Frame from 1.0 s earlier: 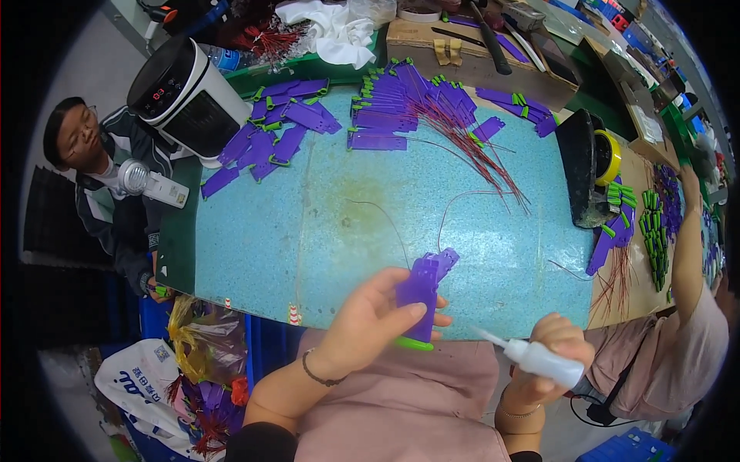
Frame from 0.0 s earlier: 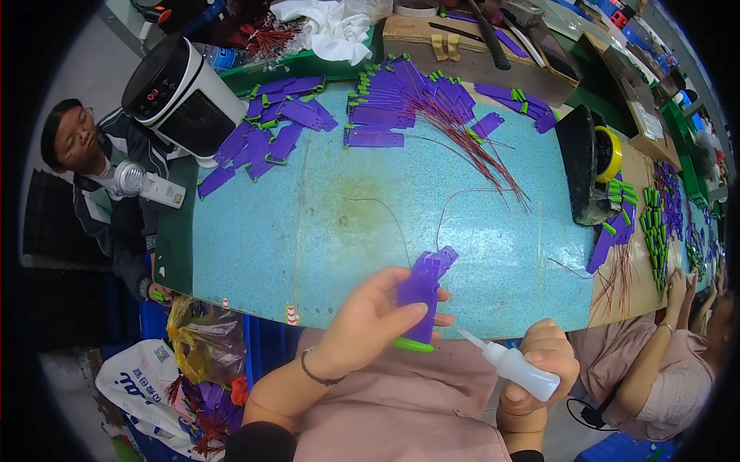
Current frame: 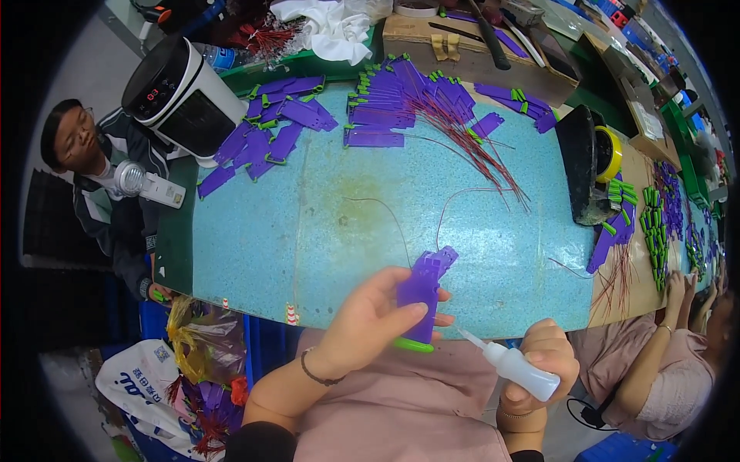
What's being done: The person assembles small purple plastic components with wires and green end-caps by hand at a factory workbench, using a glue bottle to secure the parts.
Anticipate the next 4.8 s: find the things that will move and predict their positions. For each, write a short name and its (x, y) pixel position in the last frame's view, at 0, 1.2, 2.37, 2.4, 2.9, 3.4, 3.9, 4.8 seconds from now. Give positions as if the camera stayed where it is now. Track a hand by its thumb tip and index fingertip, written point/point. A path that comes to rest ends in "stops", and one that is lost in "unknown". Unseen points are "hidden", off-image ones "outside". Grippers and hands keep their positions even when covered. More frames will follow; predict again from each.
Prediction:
purple plastic piece with green cap and wire: (417, 303) (416, 299) (392, 275) (392, 275) (388, 270) (376, 267) (373, 268) (351, 308)
white glue bottle: (520, 371) (532, 361) (551, 286) (551, 286) (548, 285) (547, 281) (547, 283) (440, 29)
left hand: (421, 307)/(429, 277) (420, 301)/(428, 275) (386, 278)/(397, 263) (387, 279)/(398, 264) (390, 275)/(395, 253) (375, 261)/(381, 256) (371, 259)/(380, 257) (352, 317)/(361, 284)
right hand: (479, 400)/(527, 355) (505, 398)/(542, 343) (565, 291)/(549, 279) (565, 291)/(549, 278) (557, 288)/(552, 273) (558, 286)/(552, 270) (556, 289)/(554, 273) (446, 45)/(462, 32)

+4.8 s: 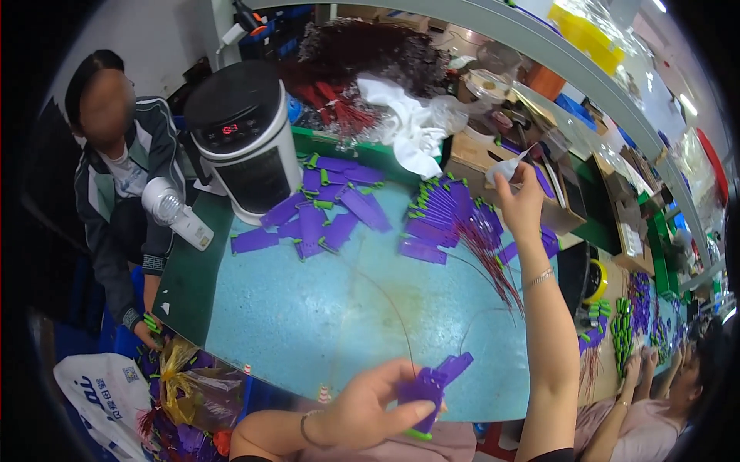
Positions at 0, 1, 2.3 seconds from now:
purple plastic piece with green cap and wire: (421, 401) (320, 236) (346, 259)
white glue bottle: (504, 171) (477, 147) (477, 147)
white wiping cloth: (414, 141) (350, 168) (381, 219)
left hand: (422, 408)/(430, 384) (316, 231)/(317, 220) (347, 250)/(347, 237)
right hand: (496, 176)/(509, 166) (377, 175)/(387, 171) (398, 182)/(399, 185)

